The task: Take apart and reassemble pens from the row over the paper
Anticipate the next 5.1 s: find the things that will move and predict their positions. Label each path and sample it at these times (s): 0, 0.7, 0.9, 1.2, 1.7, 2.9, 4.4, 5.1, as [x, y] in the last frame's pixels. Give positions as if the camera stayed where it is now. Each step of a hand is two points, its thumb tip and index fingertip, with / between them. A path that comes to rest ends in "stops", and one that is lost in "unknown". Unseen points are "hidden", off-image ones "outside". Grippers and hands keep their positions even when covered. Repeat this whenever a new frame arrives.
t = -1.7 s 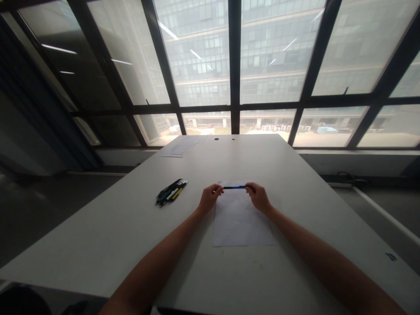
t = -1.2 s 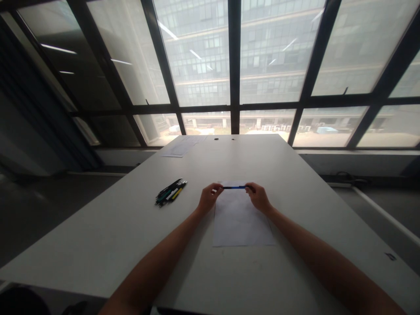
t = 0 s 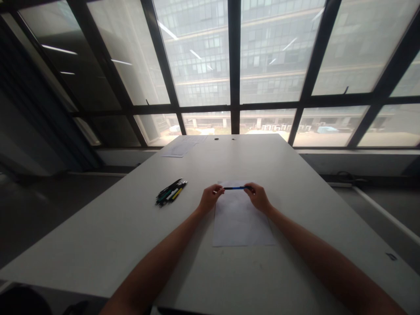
blue pen with black grip: [238, 188] [237, 188] [237, 188] [237, 187] [237, 187] [238, 188] [253, 178] [245, 189]
left hand: [224, 189]/[224, 190] [224, 189]/[223, 189] [223, 188]/[223, 191] [225, 190]/[223, 186] [224, 188]/[224, 193] [224, 190]/[223, 190] [217, 185]/[217, 185] [220, 187]/[221, 187]
right hand: [245, 189]/[243, 188] [245, 189]/[243, 188] [245, 189]/[243, 188] [245, 189]/[243, 188] [245, 189]/[243, 188] [245, 189]/[243, 187] [257, 180]/[255, 177] [248, 189]/[247, 188]

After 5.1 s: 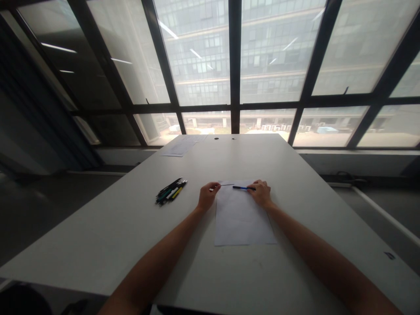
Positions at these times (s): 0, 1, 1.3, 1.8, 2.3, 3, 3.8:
thin pen ink refill: [224, 185] [230, 192] [231, 194] [234, 191] [233, 192] [239, 193] [240, 194]
left hand: [220, 186]/[220, 186] [226, 191]/[226, 191] [228, 193]/[228, 191] [227, 192]/[227, 190] [226, 192]/[227, 192] [225, 194]/[226, 193] [223, 195]/[225, 193]
right hand: [248, 189]/[247, 187] [236, 195]/[234, 193] [237, 196]/[235, 197] [242, 190]/[240, 194] [242, 191]/[240, 194] [247, 192]/[245, 195] [247, 188]/[246, 192]

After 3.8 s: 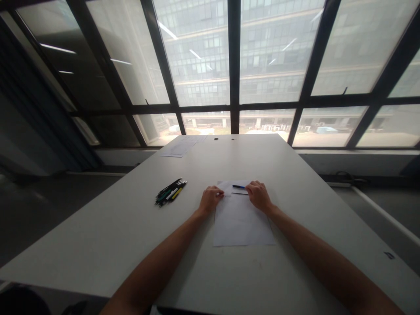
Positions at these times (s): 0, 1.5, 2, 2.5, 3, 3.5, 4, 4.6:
right hand: [247, 188]/[246, 192] [244, 194]/[243, 195] [244, 194]/[243, 195] [244, 193]/[243, 196] [244, 191]/[244, 194] [243, 192]/[243, 195] [240, 194]/[239, 196] [243, 190]/[242, 193]

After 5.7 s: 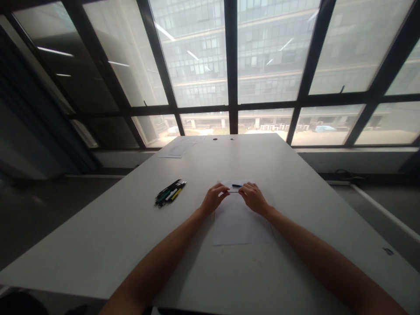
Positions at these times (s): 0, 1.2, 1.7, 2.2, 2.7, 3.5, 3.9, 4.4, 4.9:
thin pen ink refill: [234, 192] [227, 187] [223, 182] [224, 183] [226, 188] hidden hidden hidden hidden
left hand: [230, 193]/[231, 191] [225, 190]/[225, 191] [218, 186]/[219, 188] [219, 187]/[219, 189] [223, 189]/[224, 190] [226, 191]/[227, 189] [226, 190]/[225, 188] [225, 191]/[224, 187] [225, 191]/[224, 183]
right hand: [240, 192]/[239, 195] [249, 187]/[248, 185] [252, 183]/[250, 184] [252, 183]/[250, 185] [246, 186]/[244, 188] [243, 188]/[242, 190] [243, 188]/[242, 190] [241, 191]/[238, 192] [242, 191]/[239, 192]

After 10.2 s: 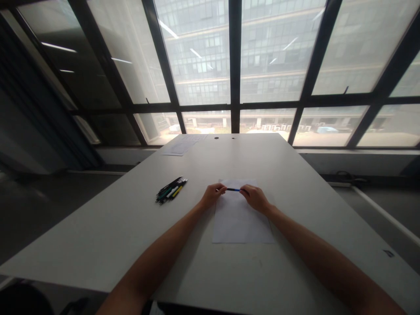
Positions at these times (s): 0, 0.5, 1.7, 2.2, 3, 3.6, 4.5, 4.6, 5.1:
blue pen with black grip: [237, 190] [237, 190] [237, 190] [238, 189] [248, 182] [257, 187] [256, 187] [258, 184] [255, 183]
right hand: [240, 191]/[240, 192] [240, 191]/[240, 192] [240, 191]/[240, 193] [240, 192]/[241, 190] [254, 176]/[252, 179] [265, 173]/[263, 184] [262, 174]/[253, 176] [265, 173]/[251, 177] [248, 181]/[247, 180]

